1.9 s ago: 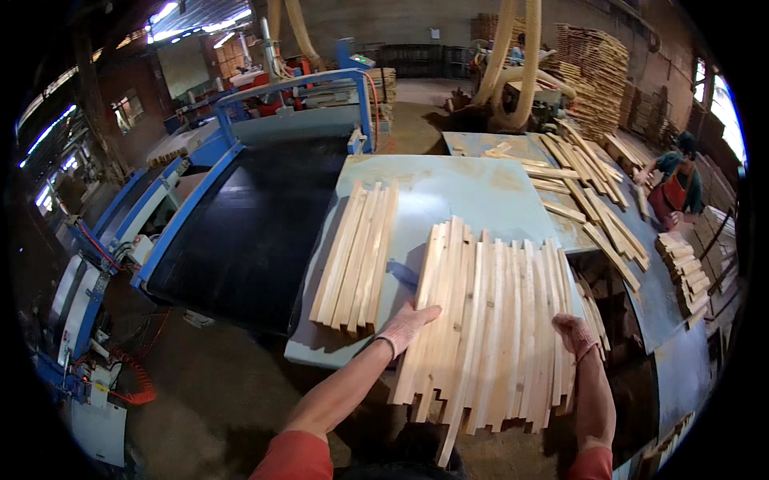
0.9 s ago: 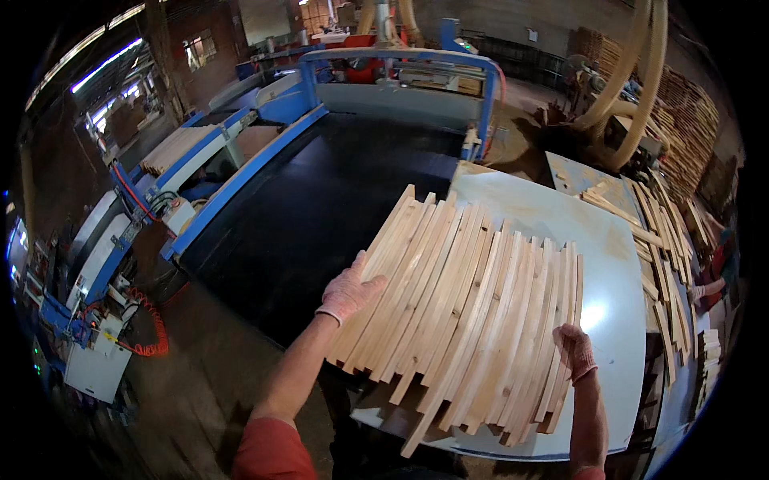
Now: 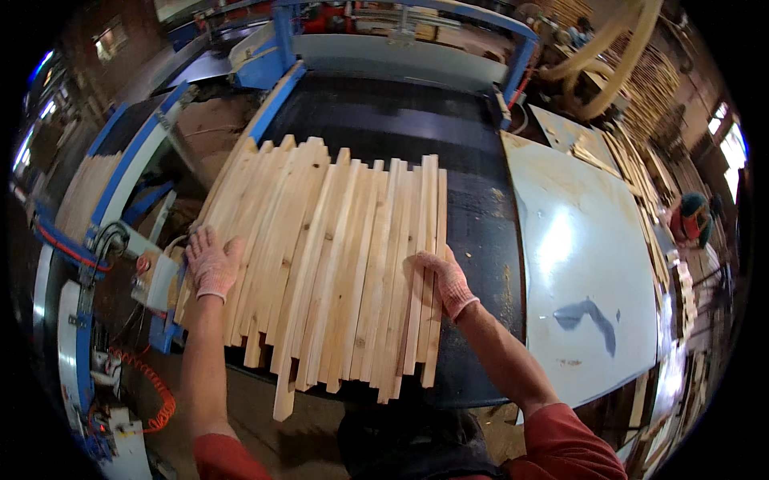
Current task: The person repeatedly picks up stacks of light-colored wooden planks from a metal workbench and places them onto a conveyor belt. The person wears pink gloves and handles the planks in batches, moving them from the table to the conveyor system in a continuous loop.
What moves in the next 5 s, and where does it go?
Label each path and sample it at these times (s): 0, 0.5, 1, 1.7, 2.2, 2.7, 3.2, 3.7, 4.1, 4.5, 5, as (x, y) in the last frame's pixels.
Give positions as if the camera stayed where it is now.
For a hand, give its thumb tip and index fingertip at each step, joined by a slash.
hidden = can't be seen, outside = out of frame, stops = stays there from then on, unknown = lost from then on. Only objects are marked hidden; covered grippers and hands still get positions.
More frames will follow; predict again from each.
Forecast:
large batch of narrow wooden strips: (358, 274) (395, 265) (555, 315) hidden hidden hidden hidden hidden hidden hidden hidden
small batch of narrow wooden strips: (246, 238) (293, 233) hidden hidden hidden hidden hidden hidden hidden hidden hidden
batch of pale wooden strips: (685, 306) (685, 306) (685, 306) (685, 306) (685, 306) (685, 306) (685, 306) (685, 306) (685, 306) (683, 318) (682, 321)
left hand: (235, 240)/(205, 226) (288, 236)/(261, 207) (562, 383)/(565, 376) (584, 427)/(576, 419) (632, 434)/(628, 429) (637, 383)/(629, 378) (651, 375)/(647, 376) (671, 323)/(668, 319) (675, 302)/(671, 295) (676, 306)/(672, 304) (683, 307)/(680, 303)
right hand: (422, 253)/(425, 244) (407, 299)/(416, 282) (543, 437)/(536, 419) (562, 463)/(557, 462) (597, 454)/(590, 454) (638, 420)/(636, 425) (653, 394)/(654, 398) (669, 367)/(665, 373) (676, 346)/(675, 352) (677, 341)/(675, 346) (681, 337)/(678, 344)

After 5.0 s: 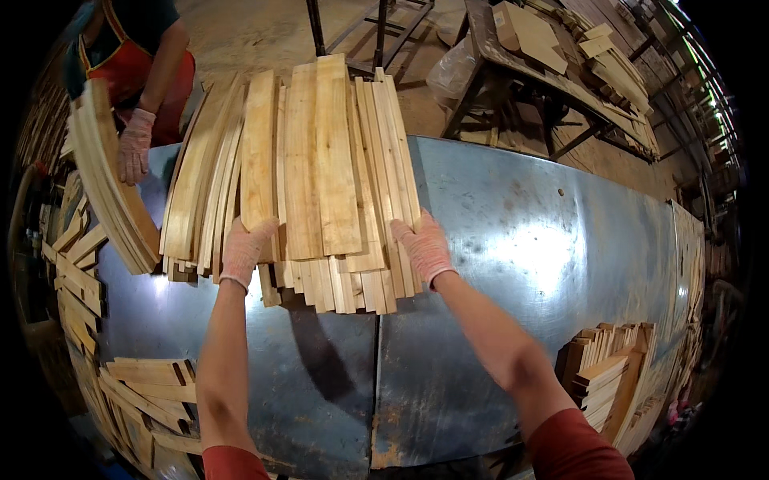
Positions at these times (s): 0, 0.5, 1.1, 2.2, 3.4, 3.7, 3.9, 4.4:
batch of pale wooden strips: (336, 202) (359, 230) (458, 394) (460, 425) stops
wide wooden plank: (304, 162) (323, 190) (450, 393) (469, 433) (452, 426) (450, 435) (464, 452) (530, 435)
wide wooden plank: (338, 156) (358, 186) (492, 402) (511, 464) (522, 468) (531, 466) (531, 478) (531, 478)
wide wooden plank: (258, 162) (286, 195) (422, 404) (440, 467) (440, 467) (440, 467) (440, 467) (432, 433)
left hand: (274, 223)/(262, 219) (297, 258)/(278, 248) (413, 442)/(377, 424) (456, 464)/(439, 444) (442, 459)/(414, 446) (436, 469)/(421, 456) outside/(448, 474) (414, 449)/(378, 435)
right hand: (395, 222)/(419, 209) (407, 249)/(430, 232) (491, 419)/(498, 402) (473, 454)/(467, 436) (479, 455)/(491, 434) (478, 453)/(498, 427) (453, 470)/(470, 439) (509, 466)/(528, 438)

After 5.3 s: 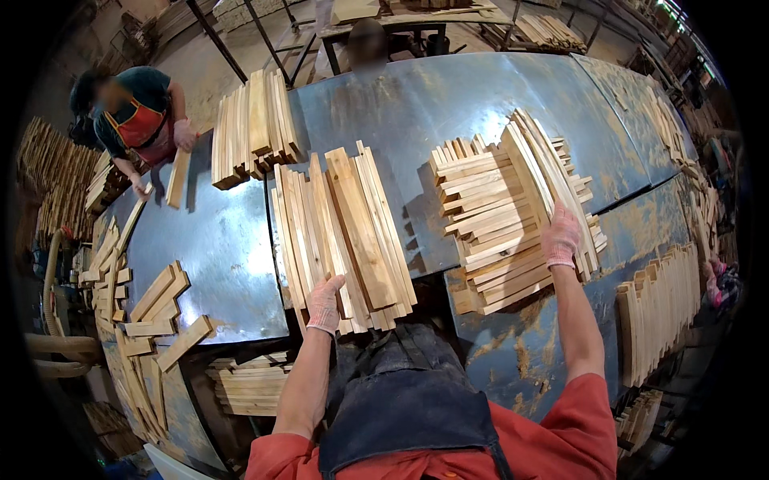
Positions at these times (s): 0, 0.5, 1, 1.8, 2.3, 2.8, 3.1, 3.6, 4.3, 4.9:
wide wooden plank: (532, 190) (539, 207) stops
wide wooden plank: (359, 228) (356, 223) (359, 228) (328, 261) (239, 333) (265, 427) (275, 420) (260, 409) stops
wide wooden plank: (324, 228) (318, 228) (332, 237) (322, 268) (236, 331) (264, 432) (271, 426) (255, 415) (261, 420) (261, 420)
left hand: (339, 277)/(338, 272) (342, 285)/(316, 277) (369, 300)/(353, 283) (351, 312)/(360, 314) (279, 331)/(266, 330) (270, 420)/(270, 422) (272, 417)/(279, 415) (254, 415)/(256, 417) (301, 263)/(288, 256) (312, 264)/(307, 257)
right hand: (549, 222)/(559, 202) (381, 286)/(394, 257) (377, 287)/(383, 257) (362, 326)/(369, 300) (325, 378)/(304, 343) (347, 390)/(347, 366) (359, 388)/(366, 366) (337, 391)/(343, 371) (397, 215)/(406, 226) (397, 215)/(411, 229)

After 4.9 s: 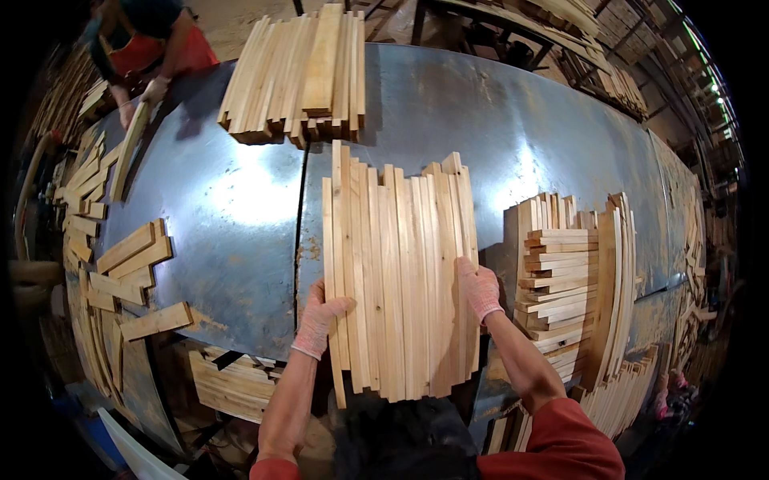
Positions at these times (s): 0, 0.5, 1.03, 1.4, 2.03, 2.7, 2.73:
batch of pale wooden strips: (400, 282) (297, 360) outside outside outside outside outside
left hand: (349, 299)/(338, 279) (275, 412)/(250, 385) outside outside outside outside outside
right hand: (463, 259)/(467, 273) (373, 292)/(394, 309) outside outside outside outside outside

